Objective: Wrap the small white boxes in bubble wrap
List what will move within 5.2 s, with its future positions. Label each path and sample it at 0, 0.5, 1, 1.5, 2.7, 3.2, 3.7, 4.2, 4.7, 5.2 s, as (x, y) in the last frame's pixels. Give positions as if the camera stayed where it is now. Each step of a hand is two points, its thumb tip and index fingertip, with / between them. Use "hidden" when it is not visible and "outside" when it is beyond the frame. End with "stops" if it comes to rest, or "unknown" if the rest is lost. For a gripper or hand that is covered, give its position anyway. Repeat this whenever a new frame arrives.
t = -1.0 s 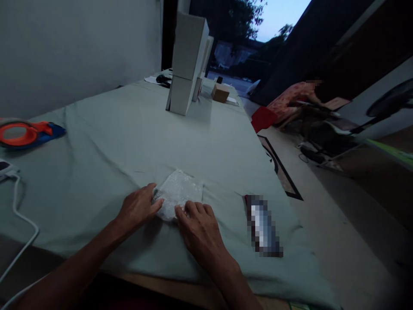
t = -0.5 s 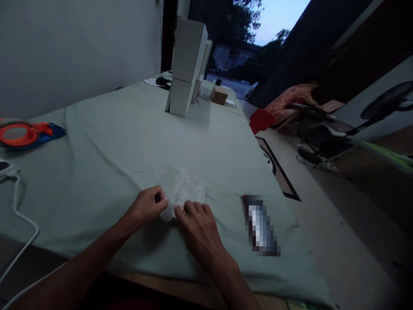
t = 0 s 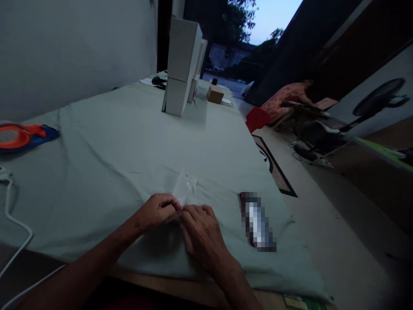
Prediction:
clear bubble wrap sheet: (183, 193) (186, 199) (193, 202) (188, 201) (183, 194) (184, 192) (184, 194) (185, 198) (183, 196) (181, 203)
left hand: (175, 210)/(180, 213) (177, 218)/(184, 219) (176, 221)/(190, 218) (178, 221)/(190, 219) (174, 215)/(186, 195) (177, 213)/(181, 209) (178, 214)/(182, 209) (177, 215)/(182, 209) (179, 214)/(186, 209) (177, 211)/(175, 185)
right hand: (185, 225)/(178, 220) (197, 221)/(191, 217) (199, 213)/(208, 198) (195, 209)/(204, 194) (183, 220)/(186, 195) (184, 224)/(187, 194) (191, 211)/(193, 192) (190, 196)/(196, 191) (185, 196)/(188, 195) (187, 204)/(186, 205)

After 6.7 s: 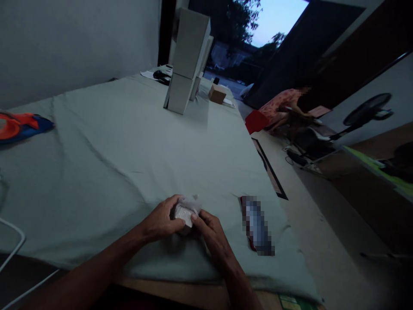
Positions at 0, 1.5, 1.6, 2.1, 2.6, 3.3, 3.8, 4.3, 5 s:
clear bubble wrap sheet: (186, 214) (189, 212) (189, 212) (187, 216) (186, 217) (188, 215) (185, 185) (182, 189) (172, 196)
small white box with red logo: (185, 216) (188, 215) (189, 215) (186, 220) (186, 219) (188, 217) (187, 184) (183, 190) (173, 196)
left hand: (181, 220)/(189, 202) (188, 218)/(186, 193) (188, 217)/(185, 193) (187, 218)/(185, 191) (187, 210)/(186, 190) (186, 208)/(187, 191) (175, 209)/(173, 186) (163, 225)/(169, 197) (170, 202)/(165, 180)
right hand: (192, 214)/(190, 222) (190, 222)/(199, 196) (189, 220)/(199, 196) (198, 203)/(197, 199) (192, 214)/(187, 216) (188, 226)/(187, 209) (190, 190)/(193, 179) (187, 195)/(188, 183) (176, 203)/(176, 190)

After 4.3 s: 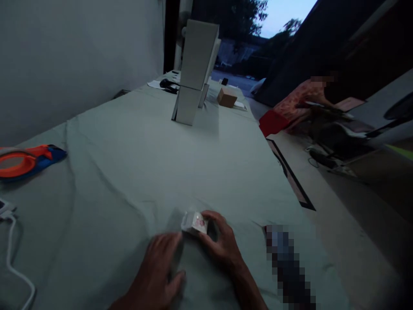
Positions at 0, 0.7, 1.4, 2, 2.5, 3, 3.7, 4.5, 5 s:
clear bubble wrap sheet: (194, 224) (184, 234) (183, 234) (187, 239) (190, 249) (190, 240) (191, 245) (192, 246) (191, 239)
small white box with red logo: (196, 225) (185, 234) (185, 232) (187, 240) (186, 265) (185, 256) (186, 261) (184, 254) (186, 250)
left hand: (175, 269)/(181, 234) (181, 243)/(175, 213) (181, 243)/(176, 216) (184, 255)/(175, 217) (177, 243)/(172, 216) (180, 239)/(179, 216) (180, 230)/(181, 223) (166, 228)/(165, 201) (170, 226)/(170, 213)
right hand: (200, 232)/(201, 216) (189, 244)/(187, 229) (193, 237)/(191, 219) (199, 213)/(196, 218) (205, 212)/(205, 220) (221, 209)/(218, 208) (210, 229)/(208, 231) (210, 232)/(206, 232) (215, 227)/(211, 232)

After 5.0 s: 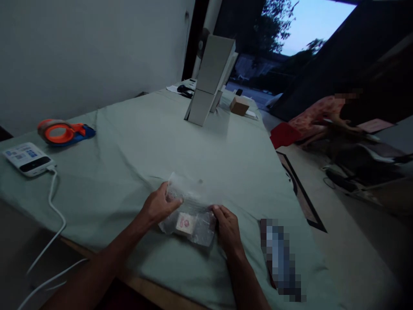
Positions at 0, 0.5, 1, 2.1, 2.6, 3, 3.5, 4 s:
clear bubble wrap sheet: (190, 214) (198, 207) (190, 225) (190, 225) (188, 221) (187, 224) (188, 211) (188, 211)
small white box with red logo: (185, 224) (188, 217) (186, 221) (237, 222) (238, 223) (238, 223) (235, 223) (200, 213)
left hand: (174, 198)/(174, 189) (178, 198)/(184, 186) (168, 234)/(170, 232) (187, 258)/(189, 212) (186, 256)/(189, 210) (180, 252)/(182, 211) (197, 270)/(198, 224) (195, 263)/(197, 221)
right hand: (213, 205)/(209, 211) (217, 205)/(216, 196) (195, 257)/(189, 261) (235, 223)/(240, 213) (197, 233)/(191, 212) (200, 238)/(199, 216) (228, 228)/(232, 210) (202, 222)/(203, 205)

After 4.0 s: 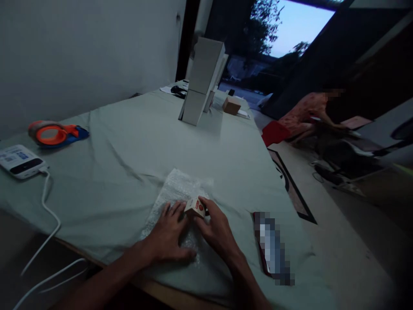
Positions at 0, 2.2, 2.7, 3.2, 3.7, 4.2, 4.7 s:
small white box with red logo: (196, 208) (186, 212) (186, 212) (186, 212) (186, 214) (184, 216) (184, 217)
left hand: (192, 255)/(193, 216) (167, 242)/(176, 209) (167, 241)/(175, 208) (173, 247)/(178, 210) (177, 258)/(177, 207) (169, 248)/(174, 208) (152, 245)/(166, 234)

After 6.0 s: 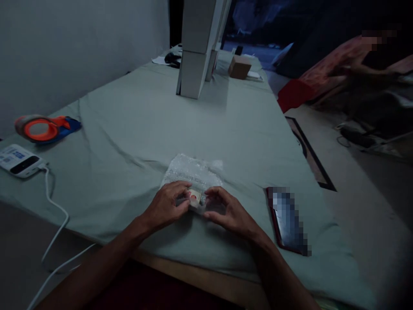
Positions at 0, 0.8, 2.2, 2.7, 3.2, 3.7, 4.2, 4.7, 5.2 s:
clear bubble wrap sheet: (194, 183) (196, 188) (190, 184) (192, 183) (198, 186) (206, 197) (202, 194) (201, 190) (190, 183)
small white box with red logo: (195, 199) (195, 207) hidden hidden hidden hidden hidden hidden hidden
left hand: (187, 200)/(189, 201) (191, 201)/(191, 206) (169, 196)/(161, 187) (173, 195)/(165, 199) (184, 201)/(187, 199) (191, 211)/(196, 210) (191, 213)/(198, 210) (191, 214)/(199, 210) (191, 213)/(200, 205)
right hand: (205, 210)/(205, 199) (204, 206)/(207, 209) (194, 207)/(186, 201) (193, 206)/(187, 203) (194, 219)/(189, 206) (221, 215)/(230, 198) (216, 208)/(224, 191) (212, 208)/(220, 187) (204, 199)/(213, 184)

